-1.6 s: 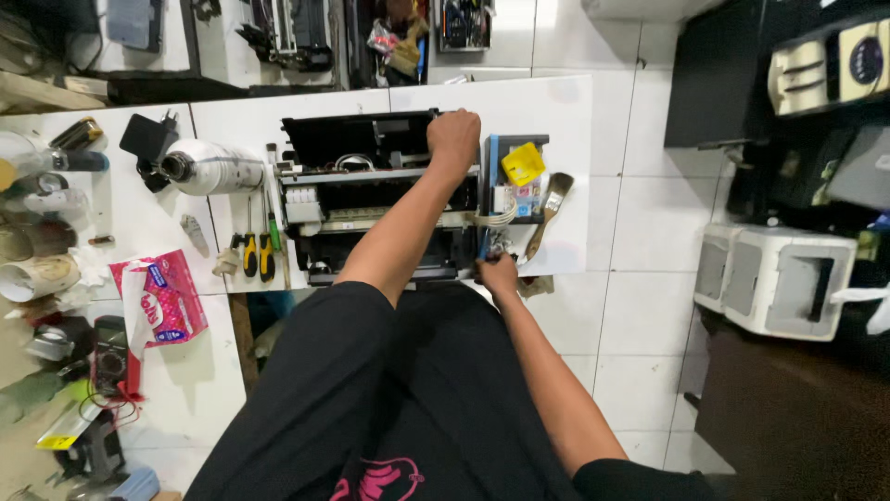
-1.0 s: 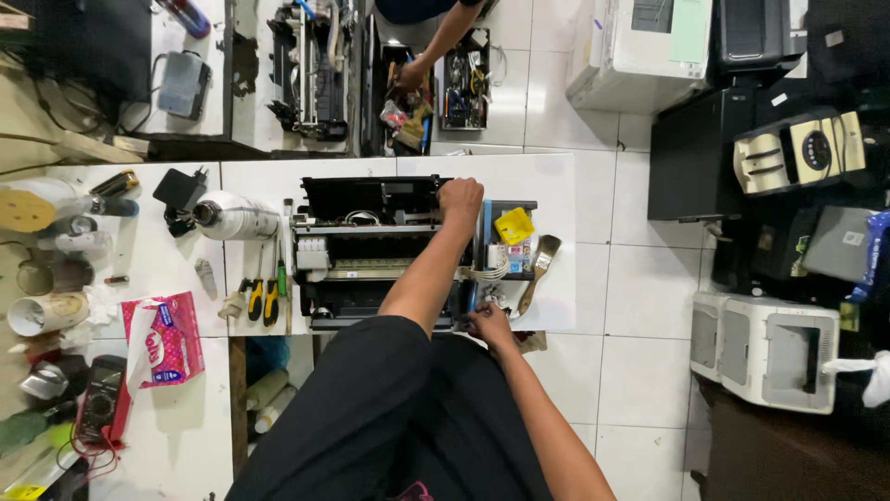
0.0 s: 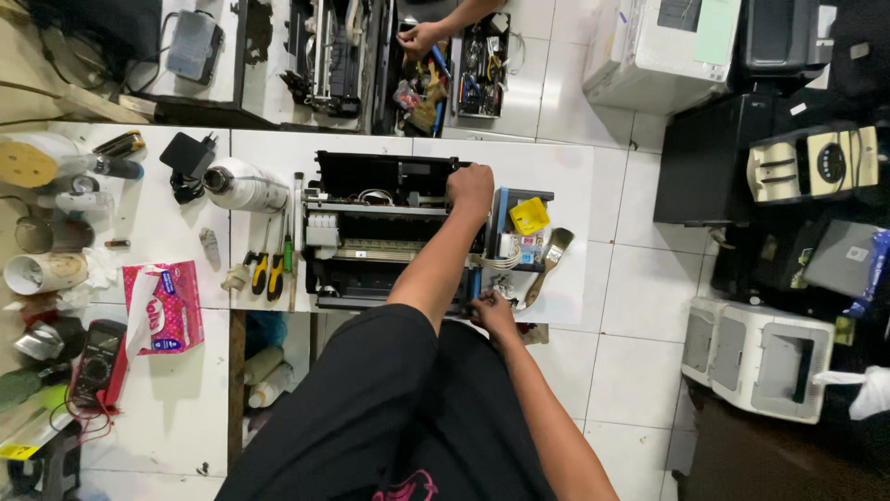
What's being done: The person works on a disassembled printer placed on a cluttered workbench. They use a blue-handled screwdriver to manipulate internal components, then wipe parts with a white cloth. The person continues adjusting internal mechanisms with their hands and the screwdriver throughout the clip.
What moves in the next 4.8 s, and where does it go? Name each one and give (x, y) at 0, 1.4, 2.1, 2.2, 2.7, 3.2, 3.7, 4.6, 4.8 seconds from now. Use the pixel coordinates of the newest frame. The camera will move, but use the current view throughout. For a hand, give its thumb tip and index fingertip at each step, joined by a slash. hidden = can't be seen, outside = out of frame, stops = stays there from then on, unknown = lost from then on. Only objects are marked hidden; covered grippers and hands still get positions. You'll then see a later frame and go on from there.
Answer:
blue syringe-like tool: (476, 284) (469, 181) (494, 174) (496, 176) (492, 176) (490, 174) (485, 207) (481, 220) (486, 222)
left hand: (477, 181)/(479, 187) (396, 250)/(398, 227) (403, 246)/(410, 220) (414, 254)/(418, 215) (424, 256)/(431, 212) (431, 249)/(432, 212) (472, 198)/(467, 194) (464, 215)/(468, 206) (467, 212)/(473, 203)
right hand: (470, 301)/(476, 298) (471, 184)/(481, 185) (475, 186)/(471, 187) (477, 188)/(474, 189) (472, 188)/(474, 193) (474, 192)/(479, 187) (480, 204)/(484, 201) (485, 228)/(495, 226) (489, 226)/(495, 214)

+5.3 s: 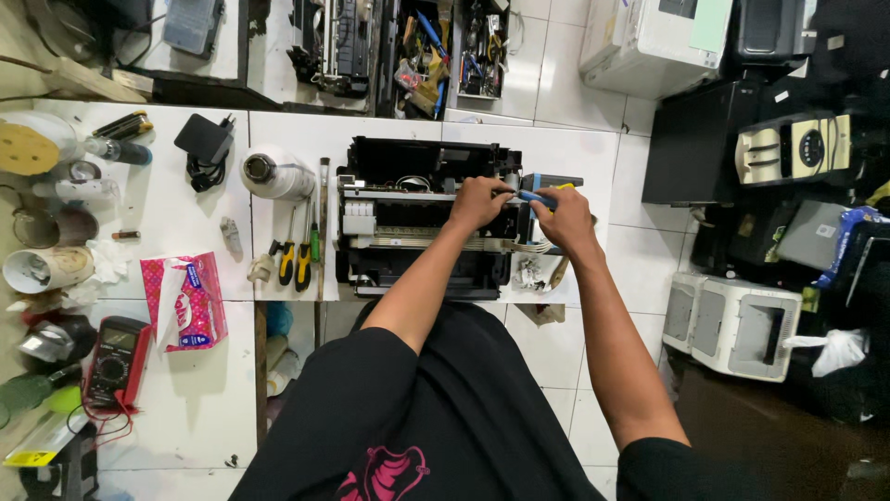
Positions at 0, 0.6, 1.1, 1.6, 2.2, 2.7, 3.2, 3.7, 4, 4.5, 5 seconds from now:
right hand: (532, 202)/(535, 191) (533, 203)/(534, 191) (541, 199)/(542, 191) (533, 199)/(535, 194) (531, 199)/(536, 195) (533, 198)/(532, 190) (528, 196)/(531, 209) (526, 194)/(528, 190) (524, 189)/(524, 185) (526, 187)/(531, 196) (531, 188)/(532, 180)

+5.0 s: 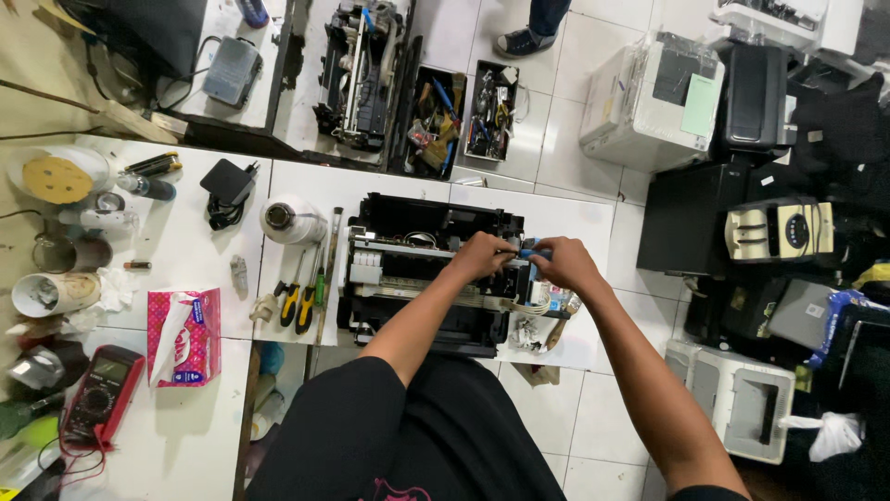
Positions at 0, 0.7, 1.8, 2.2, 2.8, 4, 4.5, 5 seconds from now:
blue syringe-like tool: (531, 253) (522, 256) (537, 251) (528, 248) (531, 243) (544, 240) (543, 254) (540, 254)
right hand: (532, 258)/(533, 250) (521, 252)/(526, 261) (548, 225)/(555, 244) (540, 242)/(545, 240) (538, 235)/(550, 231) (543, 237)/(547, 233) (543, 255)/(542, 249) (540, 256)/(539, 255)

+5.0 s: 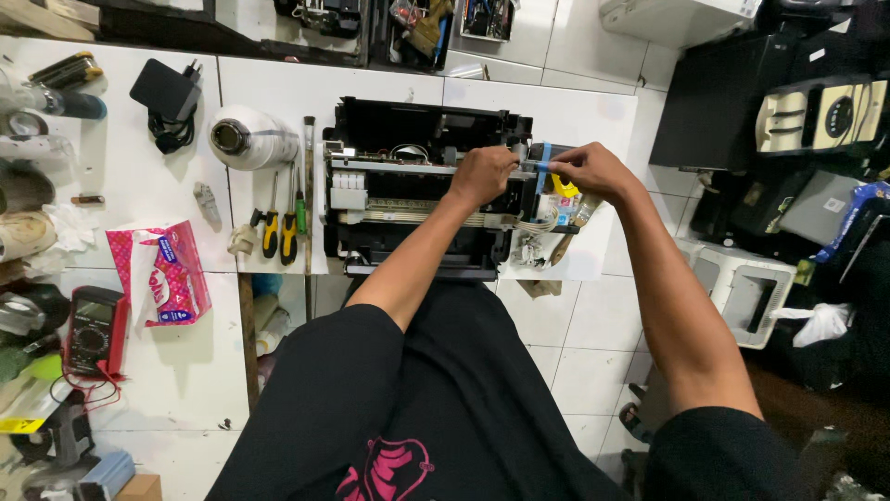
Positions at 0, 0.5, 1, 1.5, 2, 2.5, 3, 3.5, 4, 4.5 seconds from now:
white printer ink carriage: (348, 189) (348, 189) (348, 189) (348, 189) (348, 189) (348, 189) (350, 189) (358, 192) (455, 200) (514, 203)
left hand: (518, 164)/(522, 162) (519, 168)/(525, 150) (516, 161)/(522, 145) (515, 162)/(522, 145) (520, 165)/(521, 144) (520, 157)/(523, 139) (370, 211)/(337, 174) (381, 214)/(347, 179) (460, 224)/(437, 178) (502, 228)/(499, 182)
right hand: (548, 166)/(548, 164) (545, 162)/(549, 157) (559, 151)/(564, 151) (555, 150)/(579, 154) (559, 145)/(585, 147) (562, 142)/(584, 143) (556, 161)/(575, 167) (559, 160)/(568, 159) (563, 156)/(571, 156) (571, 153)/(577, 152)

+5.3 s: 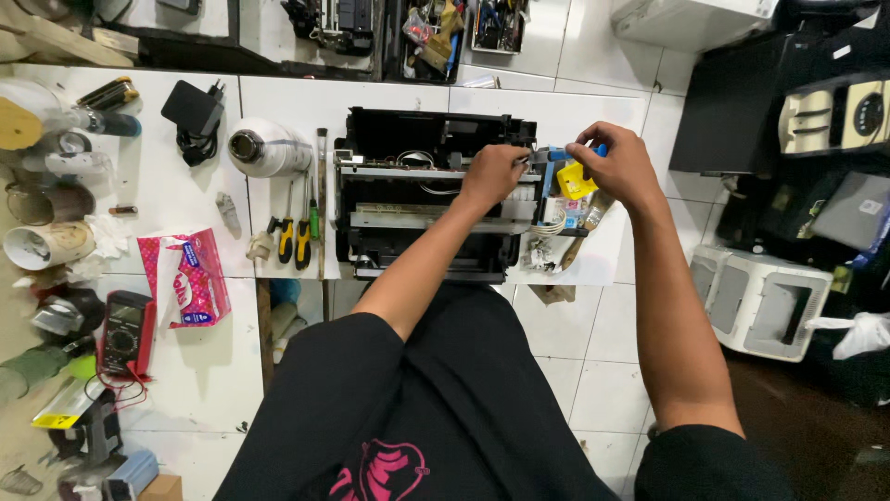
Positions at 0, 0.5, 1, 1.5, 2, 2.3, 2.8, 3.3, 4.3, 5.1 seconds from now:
blue syringe-like tool: (565, 154) (561, 154) (562, 161) (558, 159) (564, 161) (563, 160) (605, 113) (589, 142) (245, 150) hidden
right hand: (571, 152)/(573, 150) (570, 149)/(572, 140) (573, 154)/(572, 153) (572, 148)/(575, 147) (574, 154)/(579, 154) (573, 152)/(573, 149) (631, 115)/(623, 110) (602, 141)/(597, 152) (222, 158)/(240, 155) (212, 157)/(226, 159)

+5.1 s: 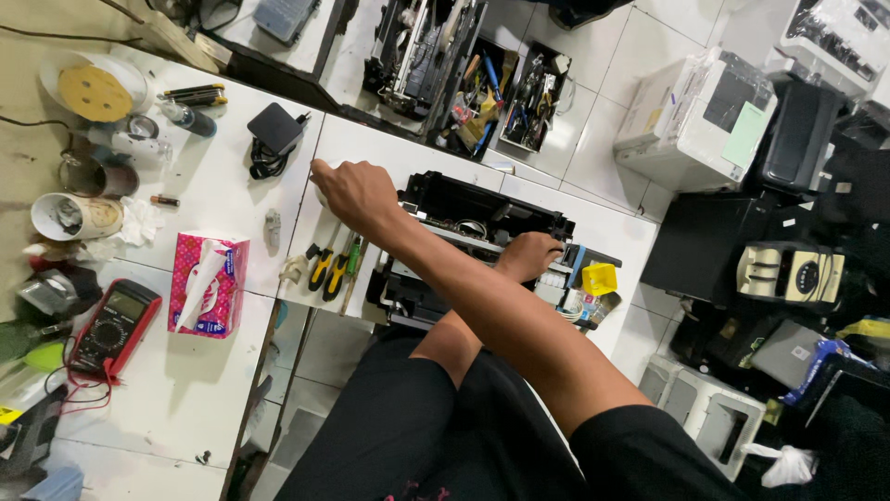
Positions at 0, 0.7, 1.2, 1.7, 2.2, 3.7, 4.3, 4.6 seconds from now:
blue syringe-like tool: hidden hidden (383, 165) (615, 255) (590, 266) (583, 266) (580, 265) (587, 262)
right hand: (321, 179)/(328, 184) (311, 181)/(339, 186) (364, 183)/(380, 178) (625, 254)/(622, 247) (594, 264)/(590, 257) (591, 261)/(584, 272) (583, 265)/(582, 259) (595, 261)/(590, 256)

